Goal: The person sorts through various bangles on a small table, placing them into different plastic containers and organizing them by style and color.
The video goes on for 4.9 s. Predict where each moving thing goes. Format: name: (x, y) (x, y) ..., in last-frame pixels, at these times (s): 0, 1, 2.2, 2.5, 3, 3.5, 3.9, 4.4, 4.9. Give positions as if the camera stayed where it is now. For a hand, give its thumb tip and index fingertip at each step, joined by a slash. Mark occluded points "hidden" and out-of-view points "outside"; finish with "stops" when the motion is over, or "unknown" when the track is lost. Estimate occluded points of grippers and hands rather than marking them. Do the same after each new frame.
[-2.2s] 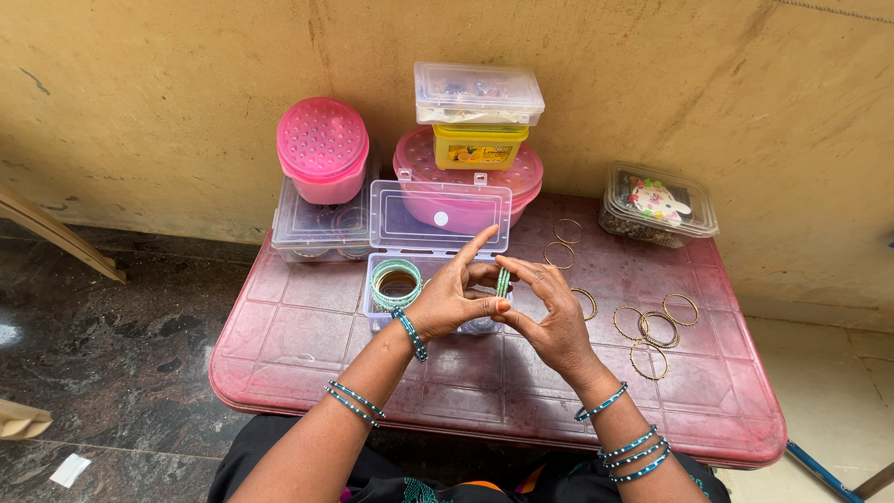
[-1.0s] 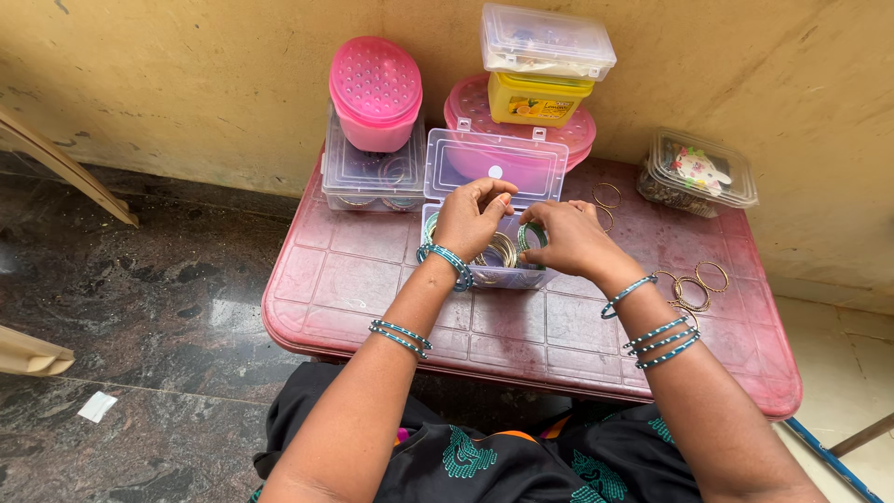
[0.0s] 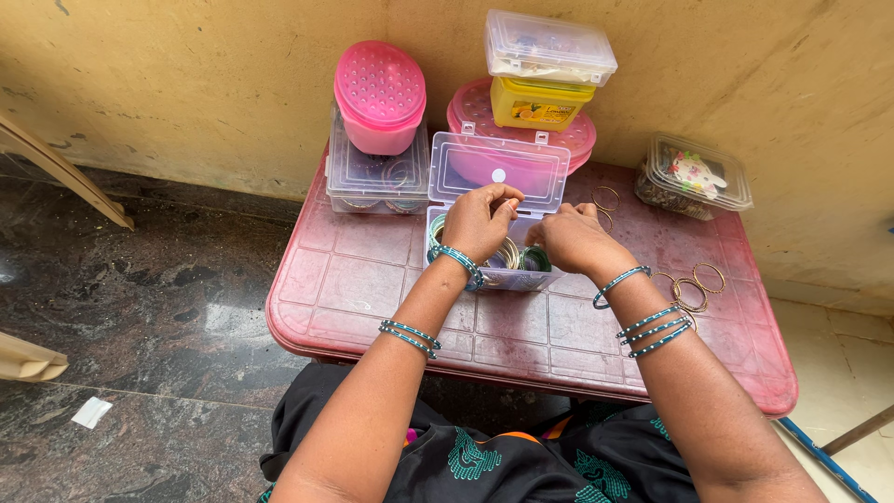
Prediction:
thin gold bangle: (618, 270) (618, 270) (618, 270) (618, 270) (618, 270) (619, 265) (625, 270) (632, 272) (646, 276)
left hand: (514, 202)/(520, 199) (515, 202)/(520, 199) (514, 202)/(521, 197) (518, 205)/(523, 202) (577, 265)/(585, 258) (586, 304)/(592, 284) (584, 304)/(591, 285) (597, 295)/(601, 274) (595, 295)/(604, 289)
right hand: (543, 245)/(532, 249) (528, 239)/(506, 236) (546, 242)/(521, 242) (610, 237)/(595, 231) (673, 256)/(672, 248) (613, 282)/(618, 274) (624, 284)/(630, 282) (624, 276)/(630, 277) (634, 281)/(636, 276)

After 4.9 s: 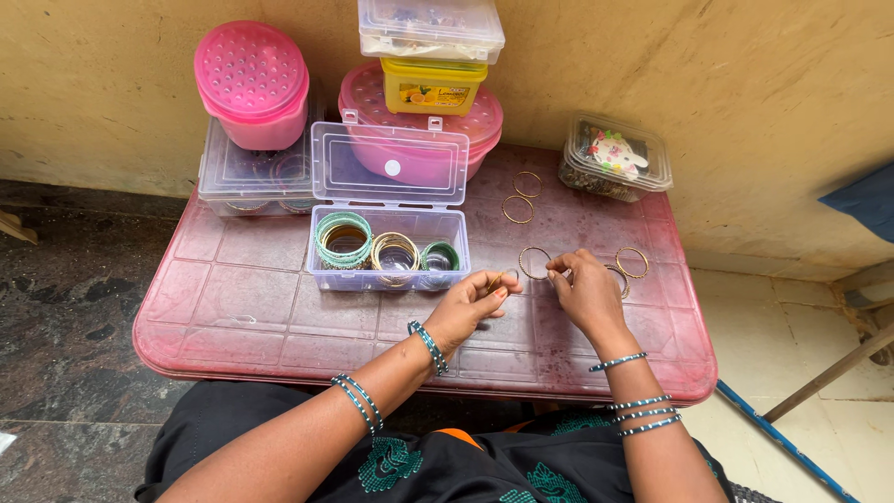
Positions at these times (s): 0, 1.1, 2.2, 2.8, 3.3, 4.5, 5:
thin gold bangle: (556, 265) (607, 218) (588, 223) (573, 209) (555, 216) (568, 213) (560, 213)
thin gold bangle: (527, 184) (527, 184) hidden (553, 211) (546, 216) hidden hidden
thin gold bangle: (518, 208) (518, 208) (518, 208) (518, 208) hidden (530, 221) (536, 219)
left hand: (504, 289)/(515, 281) (536, 228)/(528, 230) (527, 215)/(526, 202) (549, 212)/(551, 216) (536, 212)/(536, 212) (506, 202)/(507, 208) (517, 208)/(518, 198)
right hand: (548, 271)/(551, 266) (607, 228)/(605, 229) (585, 231)/(585, 236) (567, 223)/(567, 226) (545, 229)/(547, 224) (572, 217)/(572, 217) (559, 218)/(562, 220)

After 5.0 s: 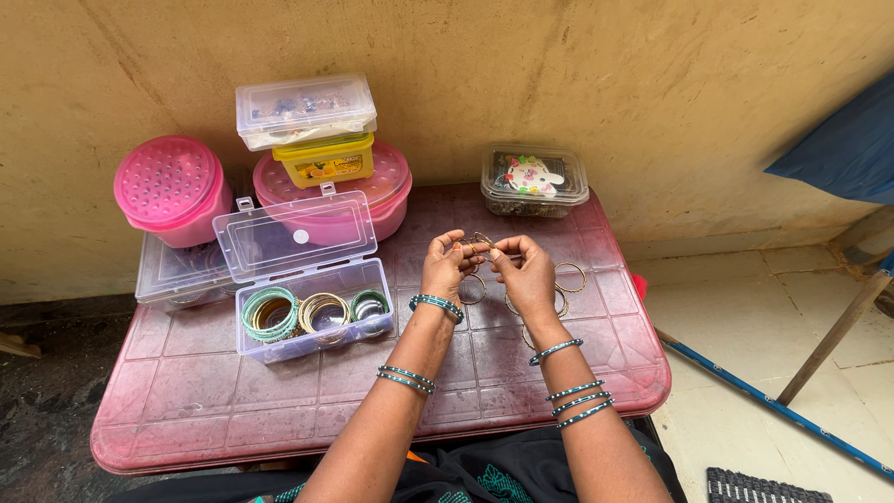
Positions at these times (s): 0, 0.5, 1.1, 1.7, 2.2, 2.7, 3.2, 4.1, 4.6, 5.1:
thin gold bangle: (483, 247) (477, 256) (487, 263) (486, 256) (468, 248) (461, 248) (464, 254) (472, 256) (475, 263) (462, 264)
pair of gold bangles: (552, 300) (552, 300) (552, 300) (552, 300) (552, 300) (548, 300) (492, 251) (474, 256) hidden hidden
left hand: (459, 244)/(460, 234) (461, 235)/(457, 222) (478, 252)/(474, 224) (484, 252)/(492, 254) (471, 247)/(479, 247) (464, 247)/(470, 247) (467, 254)/(473, 255) (478, 263)/(482, 262) (481, 265)/(487, 265) (459, 254)/(474, 256)
right hand: (491, 250)/(495, 250) (491, 254)/(500, 226) (483, 288)/(473, 247) (476, 285)/(479, 237) (549, 290)/(551, 287) (540, 305)/(548, 296) (501, 259)/(506, 261) (474, 279)/(482, 235) (488, 287)/(486, 243) (569, 281)/(568, 279)

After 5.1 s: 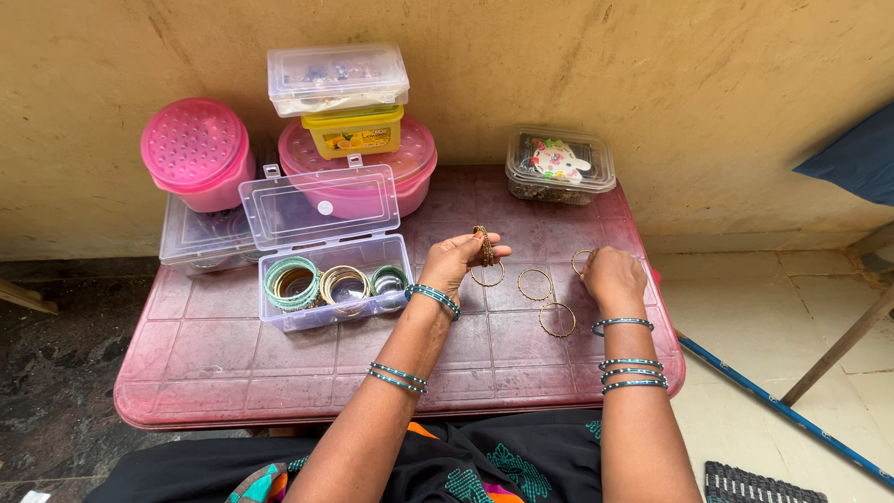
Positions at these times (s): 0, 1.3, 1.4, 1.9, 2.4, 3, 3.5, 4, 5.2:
thin gold bangle: (588, 264) (501, 246) (501, 247) (496, 251) hidden hidden hidden hidden hidden
left hand: (481, 236)/(496, 239) (482, 239)/(500, 243) (481, 239)/(499, 242) (487, 243)/(504, 246) (475, 237)/(494, 240) (471, 238)/(487, 237) (474, 240)/(490, 241) (474, 247)/(489, 247) (459, 241)/(477, 239)
right hand: (589, 270)/(587, 268) (517, 249)/(518, 253) (512, 249)/(513, 253) (506, 267)/(501, 244) (529, 277)/(536, 273) (533, 287)/(539, 288) (525, 293)/(535, 287) (527, 291)/(540, 287) (504, 276)/(502, 275)

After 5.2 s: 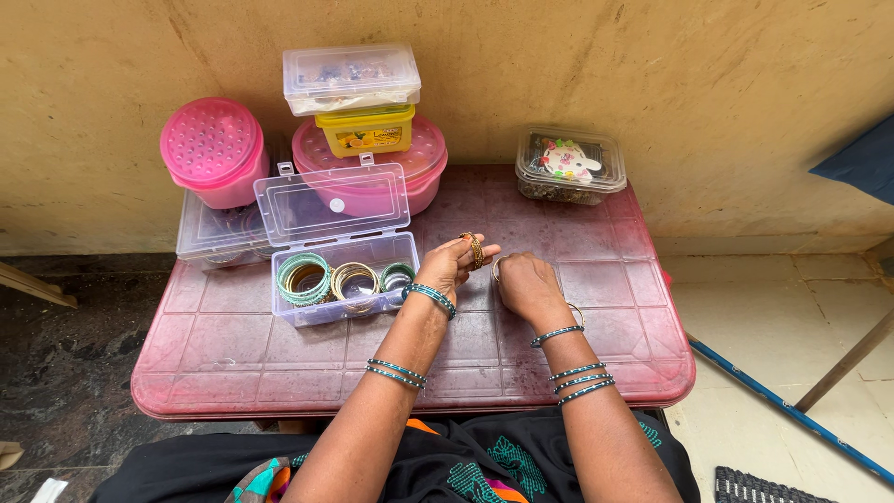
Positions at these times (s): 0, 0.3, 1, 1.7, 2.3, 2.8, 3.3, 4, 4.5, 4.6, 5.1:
thin gold bangle: (472, 250) (467, 253) (492, 255) (478, 258) (478, 264) (489, 268) (492, 267) (491, 268) (486, 270) stops
thin gold bangle: (504, 270) (516, 242) (496, 256) hidden hidden hidden hidden hidden hidden hidden hidden
thin gold bangle: (537, 287) (537, 287) (537, 287) (537, 288) (532, 276) (509, 266) (496, 269) hidden hidden hidden hidden
thin gold bangle: (566, 319) (566, 319) (566, 319) (566, 319) (566, 319) (566, 319) (566, 319) (560, 318) (544, 284) (532, 268) (491, 268)
left hand: (464, 239)/(482, 237) (462, 239)/(478, 237) (479, 239)/(502, 243) (467, 235)/(486, 240) (468, 240)/(486, 244) (481, 246)/(498, 250) (482, 248)/(499, 250) (481, 247)/(503, 251) (475, 249)/(497, 252) (476, 249)/(498, 253) (469, 245)/(493, 251)
right hand: (509, 273)/(507, 273) (521, 250)/(523, 252) (507, 255)/(498, 242) (527, 300)/(533, 294) (528, 286)/(534, 286) (514, 266)/(517, 268) (521, 260)/(520, 243) (554, 325)/(564, 307) (545, 292)/(554, 300) (536, 270)/(540, 275) (499, 275)/(505, 271)

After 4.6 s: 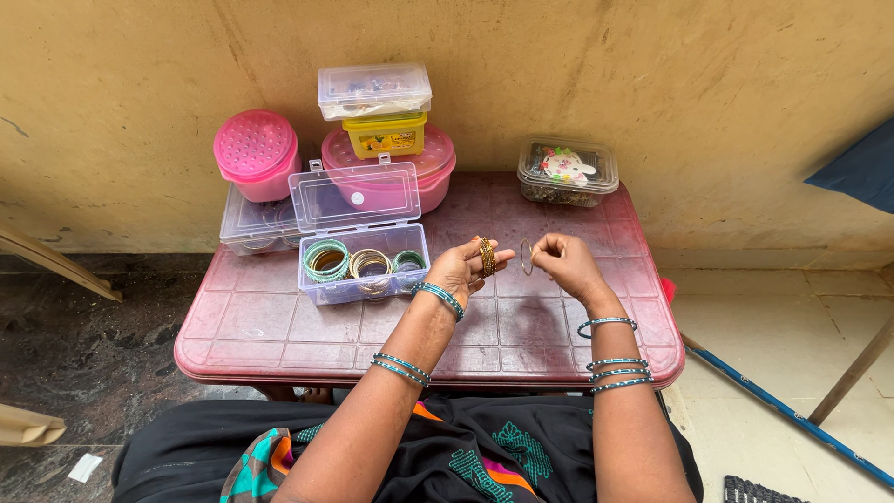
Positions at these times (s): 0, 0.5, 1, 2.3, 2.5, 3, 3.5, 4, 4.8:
thin gold bangle: (486, 257) (482, 254) (494, 254) (442, 261) (429, 261) (421, 268) (432, 295) (407, 321) (399, 235)
thin gold bangle: (527, 257) (488, 254) hidden hidden hidden hidden hidden hidden hidden
left hand: (476, 237)/(496, 243) (470, 235)/(491, 241) (482, 237)/(501, 244) (450, 272)/(461, 271) (434, 269)/(446, 266) (428, 274)/(438, 276) (417, 299)/(428, 305) (397, 317)/(410, 322) (324, 220)/(333, 211)
right hand: (531, 259)/(535, 265) (495, 259)/(500, 256) (497, 262)/(490, 232) (428, 289)/(425, 244) (412, 285)/(413, 245) (423, 302)/(413, 250) (444, 283)/(438, 281) (411, 325)/(410, 325) (406, 238)/(409, 231)

